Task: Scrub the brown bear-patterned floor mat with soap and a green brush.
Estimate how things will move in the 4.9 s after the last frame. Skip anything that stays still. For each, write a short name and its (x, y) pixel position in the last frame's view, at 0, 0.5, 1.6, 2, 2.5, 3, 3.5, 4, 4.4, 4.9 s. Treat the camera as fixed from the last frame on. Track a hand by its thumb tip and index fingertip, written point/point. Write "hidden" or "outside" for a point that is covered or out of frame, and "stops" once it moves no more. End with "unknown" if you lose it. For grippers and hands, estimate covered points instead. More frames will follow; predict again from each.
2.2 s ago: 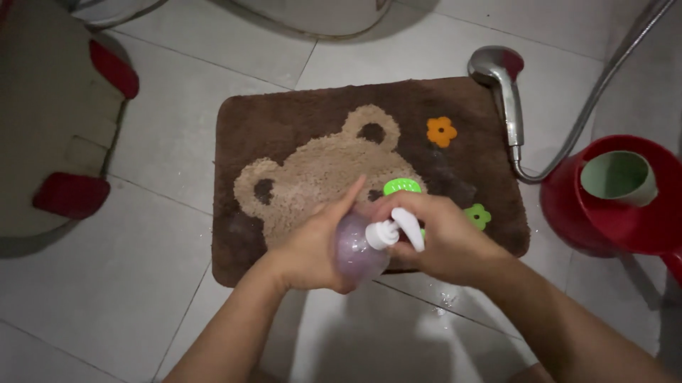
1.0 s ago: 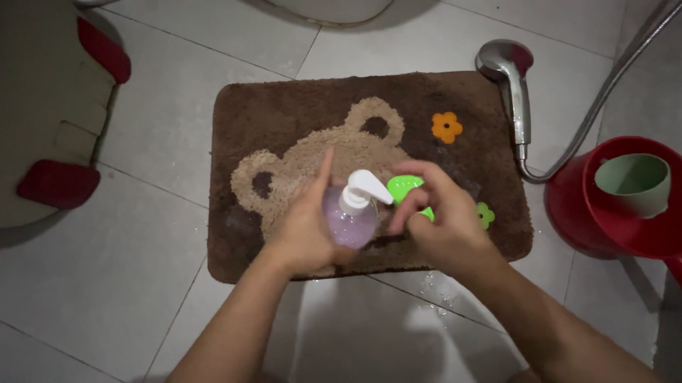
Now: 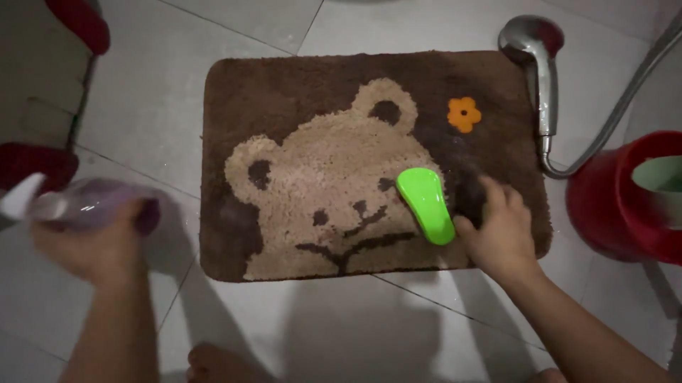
green scrub brush: (426, 203) (412, 189) (381, 171) (343, 158) (379, 156) (320, 180) (380, 165) (451, 179) (356, 194) (380, 186)
left hand: (134, 203)/(43, 209) (127, 207)/(47, 251) (333, 251)/(304, 167) (328, 251)/(300, 163) (329, 252)/(301, 162) (329, 253)/(300, 167) (328, 252)/(299, 164) stops
right hand: (458, 223)/(485, 177) (435, 233)/(458, 188) (404, 219)/(410, 175) (366, 212)/(357, 169) (416, 208)/(398, 170) (361, 224)/(335, 191) (404, 206)/(416, 187) (464, 231)/(473, 194) (393, 230)/(377, 214) (417, 231)/(408, 198)

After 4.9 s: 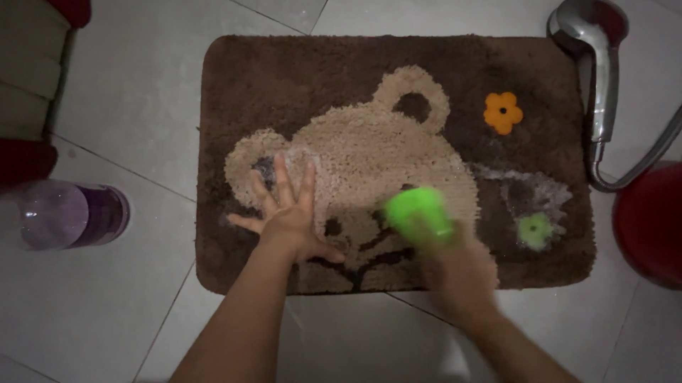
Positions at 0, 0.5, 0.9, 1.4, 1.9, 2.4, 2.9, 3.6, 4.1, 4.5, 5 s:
green scrub brush: (420, 217) (505, 209) (502, 225) (473, 242) (427, 255) (498, 226) (553, 215) (485, 218) (423, 228) (397, 239) (419, 211)
left hand: (344, 265)/(307, 161) (343, 260)/(308, 159) (343, 260)/(307, 159) (342, 257)/(308, 157) (342, 256)/(309, 156) (345, 258)/(310, 157) (343, 259)/(311, 160) (343, 257)/(311, 158) (300, 252)/(226, 209) (304, 278)/(229, 211) (297, 284)/(230, 209)
right hand: (438, 244)/(431, 207) (488, 243)/(506, 201) (489, 259)/(489, 220) (476, 280)/(472, 243) (449, 288)/(435, 248) (490, 263)/(496, 218) (530, 245)/(555, 213) (483, 257)/(499, 214) (427, 267)/(423, 214) (412, 267)/(387, 231) (425, 249)/(422, 205)

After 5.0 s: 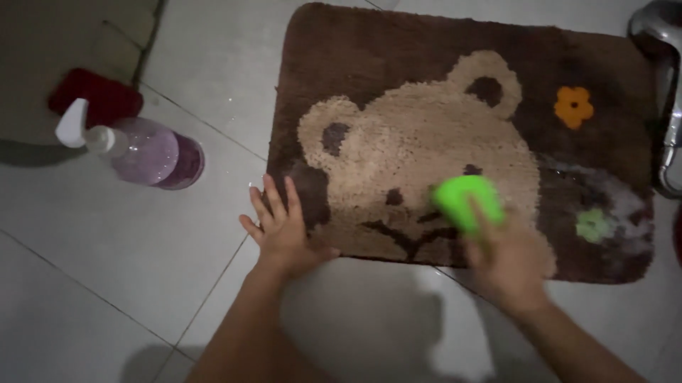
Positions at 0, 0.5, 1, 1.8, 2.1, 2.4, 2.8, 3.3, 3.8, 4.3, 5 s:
green scrub brush: (470, 203) (362, 192) (434, 162) (504, 129) (397, 152) (357, 161) (572, 137) (332, 165) (561, 161) (636, 228) (640, 226)
left hand: (338, 259)/(283, 178) (338, 258)/(286, 181) (339, 257)/(288, 178) (338, 254)/(294, 172) (338, 255)/(294, 172) (336, 253)/(289, 173) (337, 254)/(288, 171) (336, 252)/(280, 173) (338, 249)/(279, 170) (314, 193)/(275, 186) (300, 204)/(279, 205)
right hand: (471, 242)/(474, 197) (390, 212)/(359, 192) (441, 200)/(435, 163) (490, 162)/(497, 124) (404, 176)/(399, 150) (363, 179)/(344, 156) (553, 167)/(587, 129) (350, 192)/(331, 160) (548, 193)/(587, 159) (623, 243)/(639, 254) (625, 250)/(652, 268)

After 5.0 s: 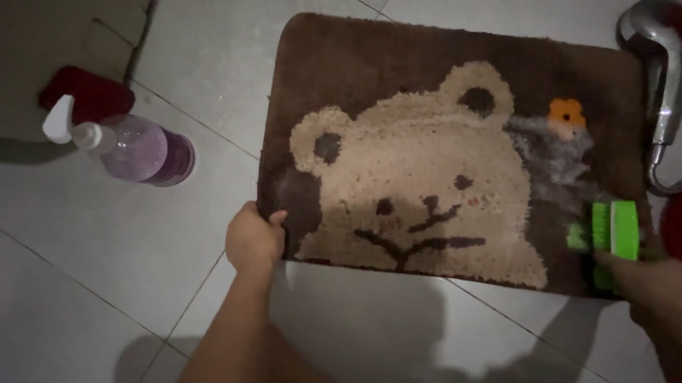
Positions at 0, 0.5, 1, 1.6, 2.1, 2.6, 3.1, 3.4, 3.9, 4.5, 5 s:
green scrub brush: (617, 235) (604, 239) (588, 240) (589, 245) (621, 242) (438, 228) (547, 224) (448, 229) (556, 232) (555, 235) (438, 236)
left hand: (283, 213)/(262, 215) (293, 205)/(258, 159) (332, 199)/(311, 158) stops
right hand: (603, 259)/(628, 276) (594, 275)/(638, 285) (572, 268)/(623, 223) (565, 260)/(628, 226) (588, 253)/(641, 226) (449, 259)/(425, 220) (519, 251)/(545, 208) (448, 255)/(435, 216) (529, 256)/(557, 214) (532, 262)/(552, 222) (441, 257)/(434, 222)

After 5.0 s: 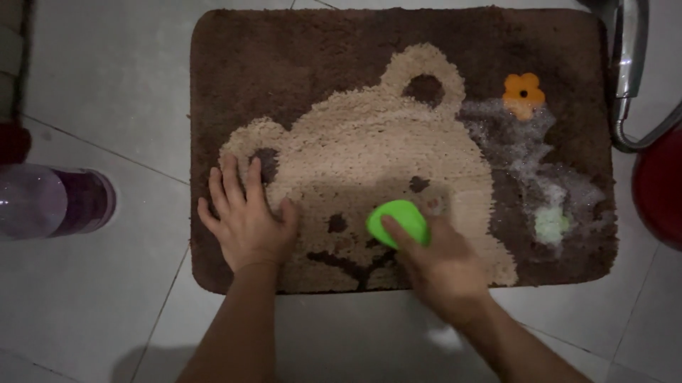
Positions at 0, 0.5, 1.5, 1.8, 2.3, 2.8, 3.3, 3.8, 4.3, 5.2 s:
purple soap pump bottle: (41, 200) (41, 200) (41, 200) outside hidden hidden hidden hidden hidden hidden
green scrub brush: (400, 226) (552, 200) (527, 207) (529, 204) (530, 200) (381, 206) (552, 195) (451, 233) (550, 206) (557, 203)
left hand: (284, 203)/(254, 161) (284, 200)/(254, 157) (177, 146)/(99, 122) (91, 207)/(23, 204) (295, 174)/(263, 137) (306, 184)/(275, 142) (308, 184)/(275, 140) (305, 187)/(274, 143) stops
right hand: (407, 246)/(393, 213) (526, 226)/(551, 187) (512, 235)/(533, 190) (512, 233)/(533, 187) (512, 231)/(532, 184) (375, 213)/(392, 191) (534, 232)/(552, 183) (453, 268)/(432, 228) (528, 242)/(553, 197) (531, 235)/(541, 186)

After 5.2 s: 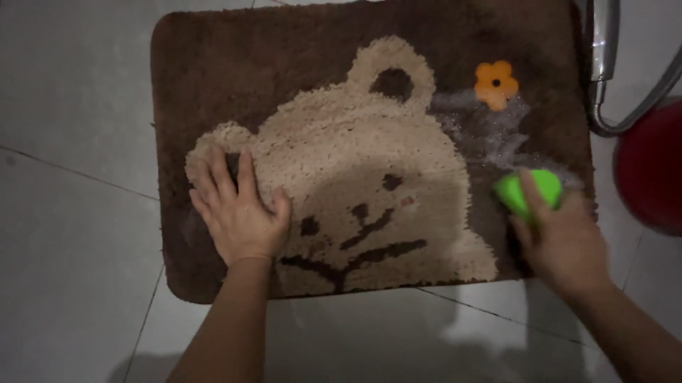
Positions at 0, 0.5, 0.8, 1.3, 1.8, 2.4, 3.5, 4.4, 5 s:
green scrub brush: (530, 194) (416, 226) (503, 202) (419, 210) (528, 193) (427, 201) (435, 198) (494, 172) (387, 181)
right hand: (506, 226)/(513, 177) (429, 247)/(405, 216) (498, 239)/(488, 195) (432, 238)/(410, 200) (515, 226)/(521, 179) (427, 236)/(414, 174) (438, 230)/(426, 188) (485, 209)/(495, 181) (408, 214)/(395, 195)

